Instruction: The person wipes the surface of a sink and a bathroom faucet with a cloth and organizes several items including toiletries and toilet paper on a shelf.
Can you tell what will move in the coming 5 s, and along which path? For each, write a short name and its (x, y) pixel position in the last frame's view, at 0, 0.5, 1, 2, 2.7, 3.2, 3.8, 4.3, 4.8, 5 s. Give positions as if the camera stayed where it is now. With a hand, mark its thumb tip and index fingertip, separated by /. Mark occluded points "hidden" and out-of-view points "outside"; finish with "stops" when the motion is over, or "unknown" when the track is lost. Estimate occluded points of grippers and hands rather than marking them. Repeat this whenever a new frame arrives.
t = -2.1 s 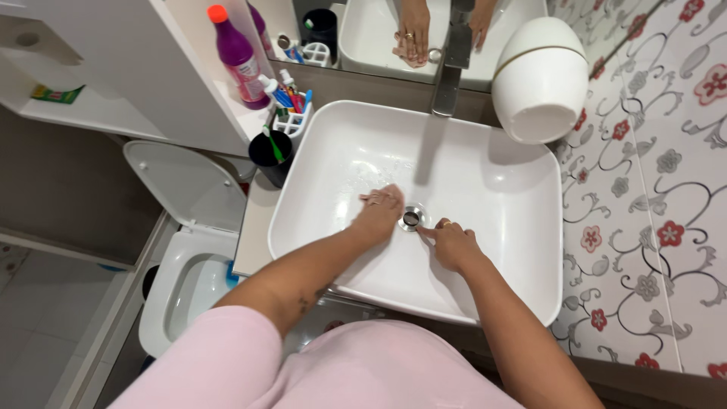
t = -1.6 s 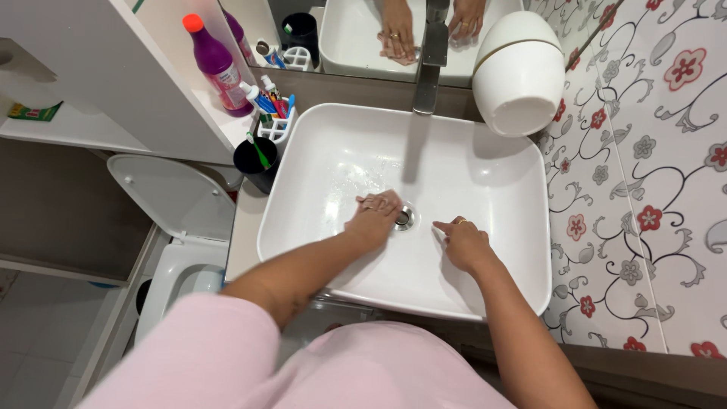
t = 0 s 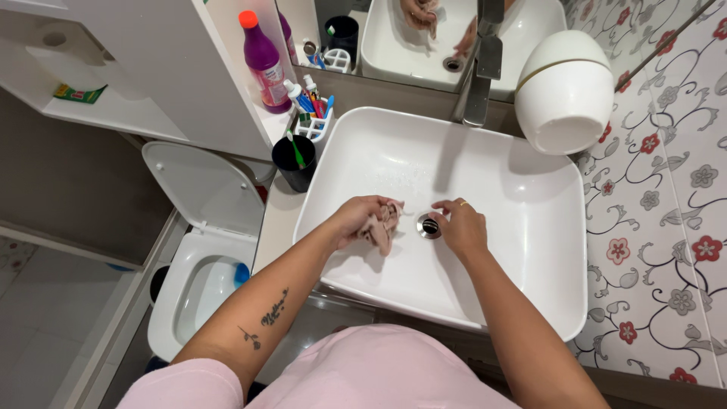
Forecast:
pink cloth: (383, 227) (385, 201) (382, 225) (454, 224) (433, 216) (403, 213) (333, 234) (141, 315) (186, 340) (240, 344)
left hand: (383, 214)/(399, 210) (379, 173)/(381, 188) (405, 175)/(387, 180) (460, 164)/(468, 186) (424, 168)/(430, 191) (408, 210)/(399, 184) (322, 246)/(319, 218) (104, 297)/(123, 290) (171, 317)/(168, 321) (231, 320)/(224, 319)
right hand: (430, 213)/(434, 210) (404, 189)/(403, 184) (404, 236)/(418, 195) (476, 183)/(451, 186) (450, 182)/(449, 185) (460, 221)/(449, 211) (372, 228)/(354, 189) (143, 319)/(153, 295) (194, 342)/(202, 325) (254, 335)/(255, 319)

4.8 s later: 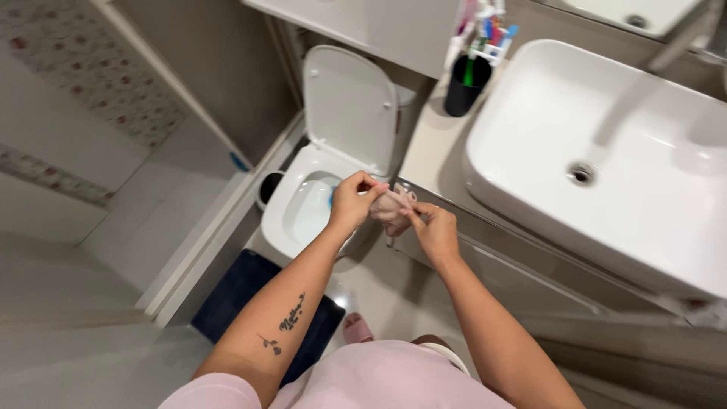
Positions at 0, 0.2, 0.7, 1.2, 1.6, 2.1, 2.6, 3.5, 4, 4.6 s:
pink cloth: (392, 210) (438, 226) (545, 271) (503, 276) (452, 251) (423, 208) (639, 316) (568, 288) (614, 312) (518, 275)
left hand: (385, 187)/(378, 190) (437, 203)/(426, 202) (549, 278)/(530, 261) (492, 264)/(484, 270) (443, 243)/(446, 239) (403, 192)/(422, 206) (609, 293)/(630, 291) (547, 270)/(565, 274) (598, 296)/(613, 289) (497, 259)/(520, 257)
right hand: (402, 212)/(407, 201) (456, 220)/(456, 209) (537, 292)/(570, 260) (536, 273)/(524, 266) (485, 254)/(491, 237) (532, 294)/(522, 287) (655, 337)/(635, 326) (653, 351)/(623, 340) (703, 389)/(669, 373) (649, 330)/(620, 323)

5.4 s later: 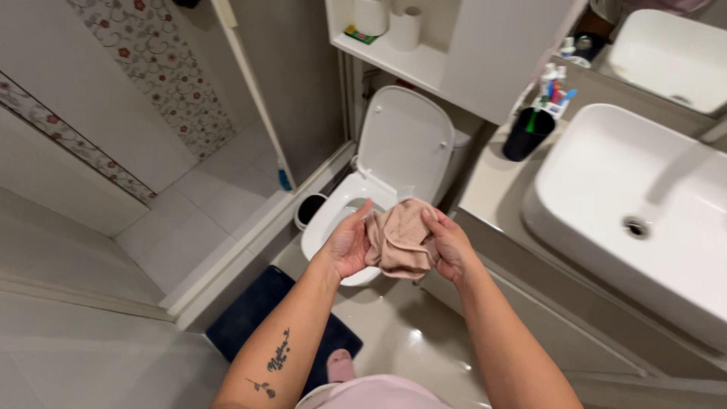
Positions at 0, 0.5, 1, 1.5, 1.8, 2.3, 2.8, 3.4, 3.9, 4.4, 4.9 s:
pink cloth: (401, 240) (349, 217) (368, 127) (369, 61) (356, 45) (354, 6) (390, 29) (436, 58) (405, 39) (394, 30) (439, 50)
thin toilet paper roll: (406, 28) (406, 28) (406, 28) (406, 28) (406, 28) (414, 54) (416, 84) (432, 100) (420, 77) (418, 80) (417, 62)
left hand: (370, 203)/(399, 218) (344, 198)/(357, 194) (367, 109)/(378, 112) (370, 52)/(380, 57) (351, 41)/(360, 31) outside/(363, 4) (389, 47)/(400, 36) (437, 68)/(448, 57) (407, 44)/(416, 33) (402, 32)/(410, 35) (439, 59)/(453, 49)
right hand: (424, 211)/(412, 208) (357, 179)/(361, 172) (372, 106)/(373, 92) (374, 53)/(383, 46) (376, 24)/(395, 15) (388, 10)/(403, 11) (387, 38)/(399, 39) (412, 65)/(434, 57) (403, 51)/(424, 28) (403, 55)/(420, 34) (400, 39)/(415, 16)

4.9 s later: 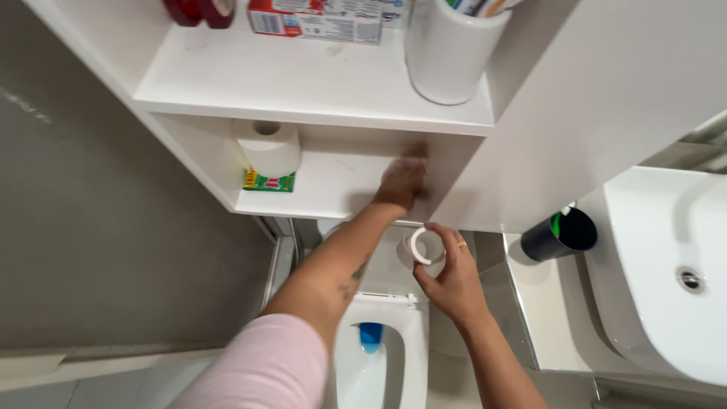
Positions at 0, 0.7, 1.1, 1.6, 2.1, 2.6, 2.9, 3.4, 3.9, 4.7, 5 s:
pink cloth: (407, 174) (280, 235) (265, 244) (226, 261) (241, 254) (253, 253) (246, 238) (226, 222) (247, 169) (265, 238) (219, 276)
thin toilet paper roll: (424, 248) (397, 169) (408, 164) stops
full toilet paper roll: (269, 147) (269, 147) (269, 147) (264, 144) (339, 157) (358, 160) (363, 157) stops
green and yellow packet: (269, 181) (269, 181) (269, 181) (269, 181) (269, 181) (269, 181) (269, 181) (266, 161) (291, 205) (278, 180) (263, 169)
left hand: (412, 187)/(426, 171) (250, 221)/(284, 213) (257, 220)/(276, 220) (219, 243)/(235, 235) (220, 227)/(246, 226) (240, 228)/(261, 229) (228, 233)/(252, 219) (209, 206)/(228, 198) (266, 177)/(277, 172) (256, 243)/(267, 238) (206, 267)/(213, 250)
right hand: (418, 266)/(426, 225) (392, 173)/(410, 137) (320, 170)/(315, 140) (251, 170)/(253, 133) (315, 172)/(326, 149) (342, 176)/(349, 155) (296, 186)/(297, 168) (273, 167)/(282, 162) (309, 229)/(318, 185) (295, 196)/(306, 156) (274, 179)/(295, 155)

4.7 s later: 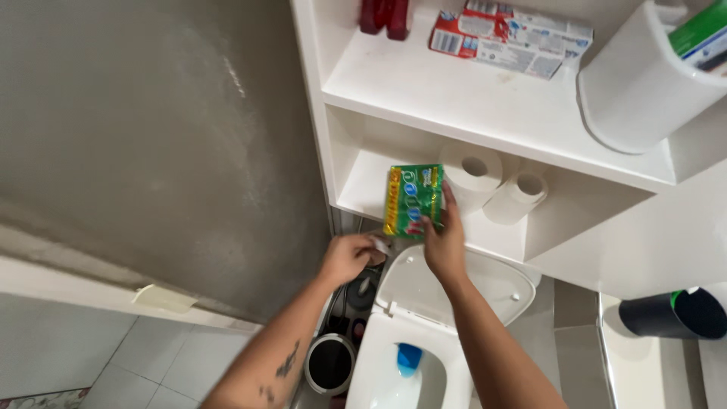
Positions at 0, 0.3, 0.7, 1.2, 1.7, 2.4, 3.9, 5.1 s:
pink cloth: (374, 250) (334, 282) (354, 272) (476, 265) (655, 232) (549, 150) (499, 101) outside
green and yellow packet: (413, 200) (382, 183) (379, 206) (433, 295) stops
white toothbrush holder with toothpaste: (642, 89) (642, 89) (642, 89) (642, 89) (670, 99) (661, 121) (597, 289) (654, 298)
left hand: (365, 253)/(375, 250) (325, 271)/(331, 254) (334, 245)/(353, 240) (432, 230)/(429, 213) (693, 203)/(658, 152) (607, 179)/(524, 98) (484, 149)/(502, 110) (684, 190)/(720, 185)
right hand: (424, 218)/(446, 181) (391, 193)/(413, 173) (388, 201)/(390, 192) (511, 264)/(500, 248) (724, 196)/outside outside (644, 399)/(725, 372) (700, 392)/outside

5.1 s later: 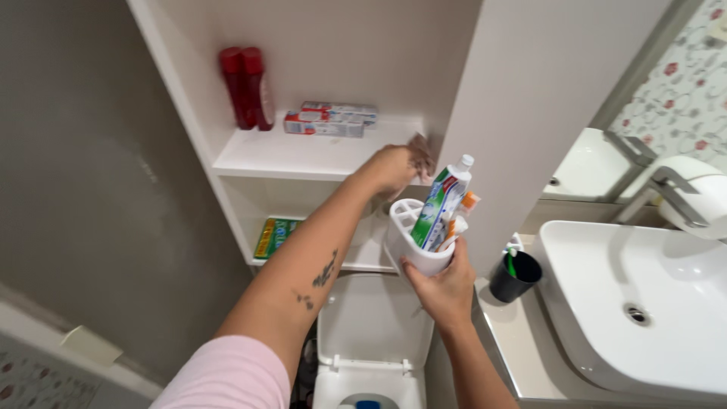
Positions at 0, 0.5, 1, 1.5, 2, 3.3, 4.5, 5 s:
pink cloth: (418, 158) (281, 142) (377, 163) (291, 144) (283, 134) (290, 135) (230, 228) (234, 214)
white toothbrush holder with toothpaste: (419, 241) (418, 244) (421, 209) (394, 118) (383, 118) (350, 125) stops
red and white toothpaste boxes: (329, 119) (329, 119) (329, 119) (329, 119) (329, 119) (328, 87) (326, 143) (327, 134)
left hand: (405, 176)/(423, 170) (292, 162)/(292, 156) (376, 165)/(377, 163) (299, 147)/(293, 139) (285, 144)/(279, 132) (295, 144)/(297, 129) (218, 209)/(227, 210) (219, 196)/(229, 197)
right hand: (404, 261)/(439, 234) (403, 259)/(438, 235) (408, 226)/(449, 193) (376, 132)/(425, 105) (370, 154)/(419, 131) (301, 77)/(327, 66) (312, 160)/(305, 122) (319, 149)/(298, 119)

